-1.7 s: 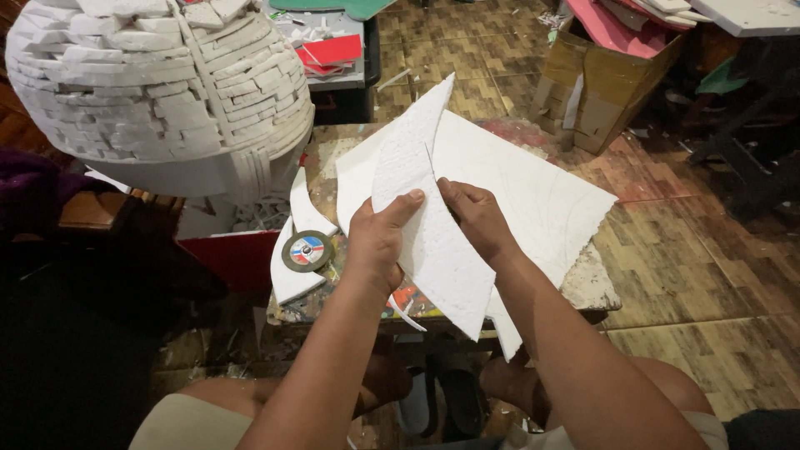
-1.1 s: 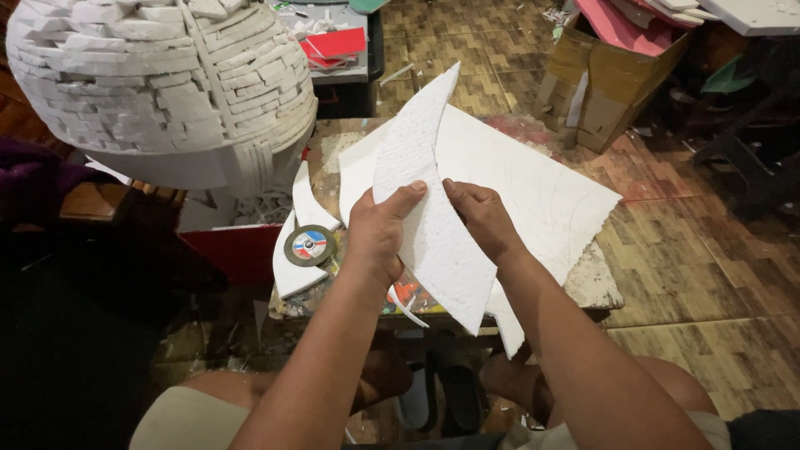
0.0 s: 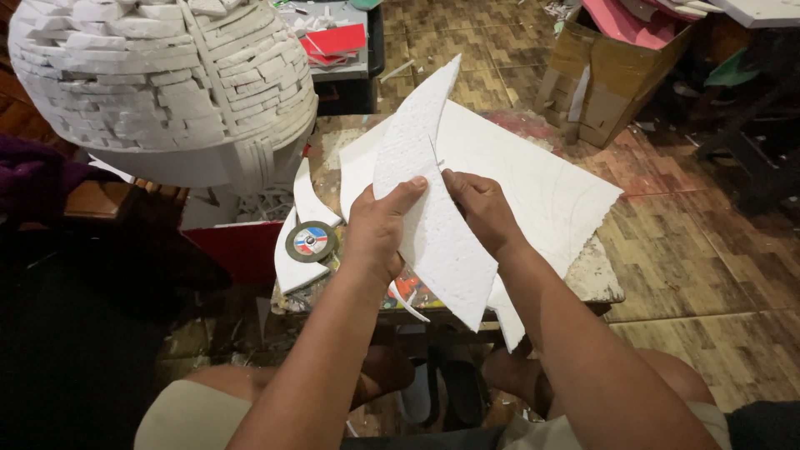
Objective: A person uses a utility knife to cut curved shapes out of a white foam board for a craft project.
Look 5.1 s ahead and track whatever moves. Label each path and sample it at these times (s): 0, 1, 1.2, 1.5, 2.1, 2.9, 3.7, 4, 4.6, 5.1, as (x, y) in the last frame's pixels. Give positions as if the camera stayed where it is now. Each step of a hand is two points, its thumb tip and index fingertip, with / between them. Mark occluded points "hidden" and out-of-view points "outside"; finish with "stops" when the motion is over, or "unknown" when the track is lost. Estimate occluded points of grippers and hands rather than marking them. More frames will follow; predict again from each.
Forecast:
right hand: (444, 172)/(440, 201) (447, 170)/(445, 202) (450, 173)/(444, 196) (448, 176)/(437, 188) (447, 181)/(438, 188) (445, 177)/(433, 185) (438, 186)/(429, 191) (444, 182)/(435, 188) (443, 179)/(431, 182) (440, 188)/(431, 191)

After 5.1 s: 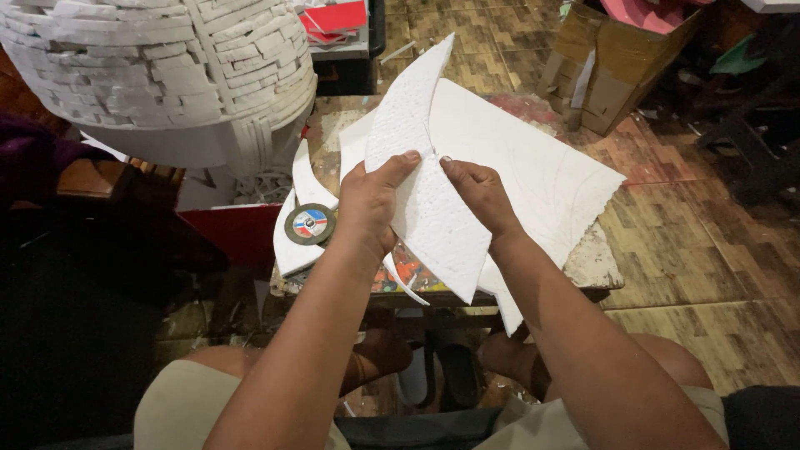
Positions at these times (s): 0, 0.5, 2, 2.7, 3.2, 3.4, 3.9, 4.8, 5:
curved white foam piece: (416, 170) (415, 167) (416, 168) (401, 162) stops
left hand: (414, 161)/(395, 165) (413, 157)/(394, 162) (421, 156)/(403, 158) (408, 148)/(390, 149) (406, 151)/(391, 152) (412, 156)/(396, 156) (415, 154)/(400, 154) (409, 157)/(391, 156) (408, 153)/(392, 154)

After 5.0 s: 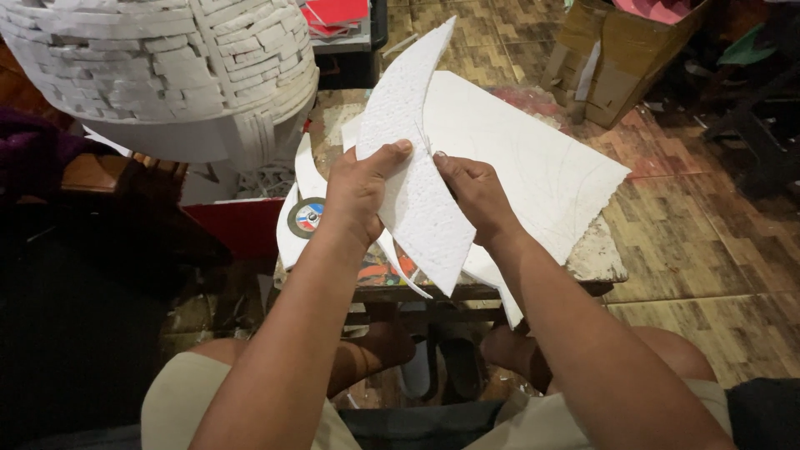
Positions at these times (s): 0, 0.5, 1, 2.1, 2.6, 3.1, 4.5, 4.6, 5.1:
curved white foam piece: (405, 157) (404, 156) (402, 153) (385, 148) (387, 150) (394, 162) (383, 156) (382, 157) (375, 154)
yellow utility knife: (439, 164) (438, 163) (438, 165) (437, 181) (433, 178) (435, 187) (432, 184) (431, 185) (431, 192)
left hand: (410, 146)/(393, 146) (411, 144)/(395, 143) (410, 142)/(391, 141) (396, 134)/(378, 135) (398, 136)/(384, 139) (401, 148)/(390, 152) (393, 138)/(379, 142) (389, 140)/(376, 144) (384, 140)/(372, 141)
right hand: (435, 153)/(428, 179) (432, 152)/(425, 175) (435, 158)/(428, 179) (433, 168)/(426, 183) (431, 168)/(434, 195) (427, 165)/(439, 203) (431, 175)/(427, 194) (426, 175)/(426, 199) (423, 183)/(425, 209)

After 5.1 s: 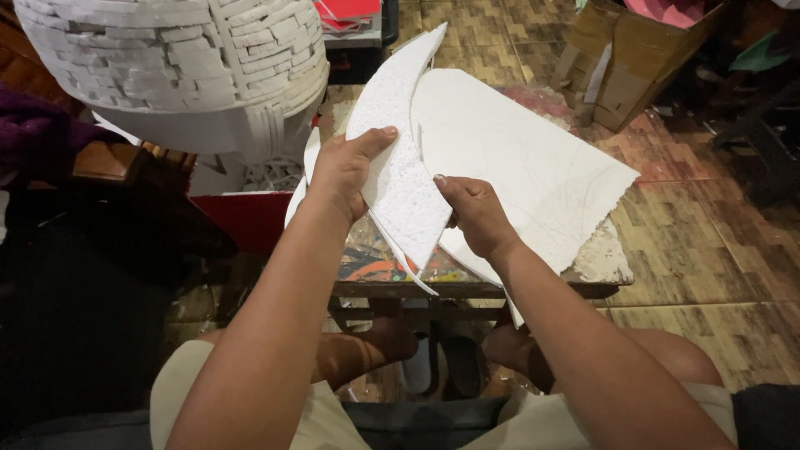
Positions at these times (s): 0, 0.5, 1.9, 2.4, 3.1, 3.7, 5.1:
curved white foam piece: (389, 149) (393, 153) (380, 150) (401, 167) (405, 222) (277, 198) (305, 188)
yellow utility knife: (441, 189) (440, 187) (466, 176) (455, 180) (559, 150) (475, 250) (445, 269)
left hand: (398, 135)/(386, 136) (401, 137)/(387, 140) (392, 139)/(377, 137) (417, 152)/(396, 150) (417, 220)/(393, 210) (277, 199)/(270, 206) (334, 217)/(271, 203)
right hand: (434, 179)/(435, 206) (435, 175)/(435, 204) (428, 179)/(443, 195) (424, 181)/(428, 190) (551, 116)/(548, 125) (470, 260)/(466, 260) (434, 278)/(435, 269)

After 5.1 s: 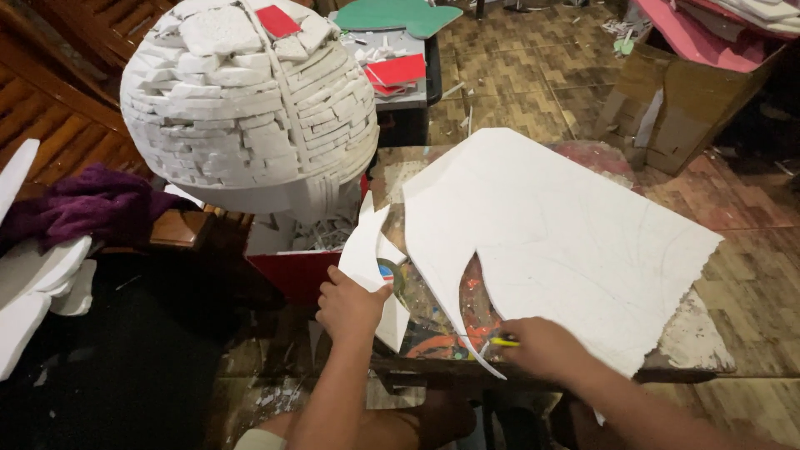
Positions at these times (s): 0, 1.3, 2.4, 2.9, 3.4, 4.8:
curved white foam piece: (360, 254) (363, 251) (380, 202) stops
yellow utility knife: (508, 342) (514, 338) (525, 371) (535, 359) (541, 352) (581, 285)
large white foam board: (552, 244) (569, 239) (582, 257) (598, 267) (584, 251) (565, 229)
left hand: (390, 285)/(328, 270) (406, 294)/(336, 268) (400, 223)/(352, 201) (486, 318)/(464, 297) (472, 301)/(460, 293) (487, 280)/(465, 276)
right hand: (496, 353)/(496, 341) (493, 346)/(516, 269) (530, 379)/(545, 367) (538, 374)/(555, 371) (529, 363)/(552, 346) (590, 294)/(579, 291)

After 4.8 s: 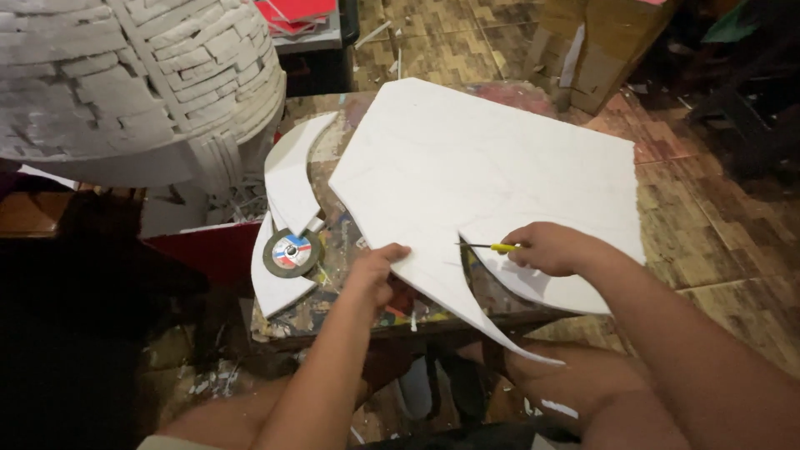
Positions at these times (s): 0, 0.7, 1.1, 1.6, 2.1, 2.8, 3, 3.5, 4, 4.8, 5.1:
yellow utility knife: (506, 247) (459, 216) (457, 226) (478, 216) (478, 193) (448, 219) (452, 218) (451, 221) (447, 214) (483, 185) (487, 203)
large white foam board: (490, 190) (491, 188) (493, 190) (494, 200) (504, 212) (516, 209) stops
left hand: (415, 250)/(394, 246) (421, 248)/(404, 248) (421, 251)/(404, 254) (418, 253)/(399, 257) (412, 262)/(381, 258) (421, 198)/(418, 209) (435, 203)/(433, 210) (442, 204)/(439, 213) (441, 199)/(439, 208) (428, 221)/(414, 221) (400, 262)/(387, 266)
right hand: (514, 257)/(506, 254) (469, 225)/(465, 215) (470, 224)/(460, 224) (495, 219)/(483, 212) (494, 200)/(482, 184) (462, 226)/(454, 221) (462, 231)/(446, 227) (461, 227)/(453, 243) (463, 219)/(447, 230) (464, 183)/(461, 178) (476, 200)/(471, 198)

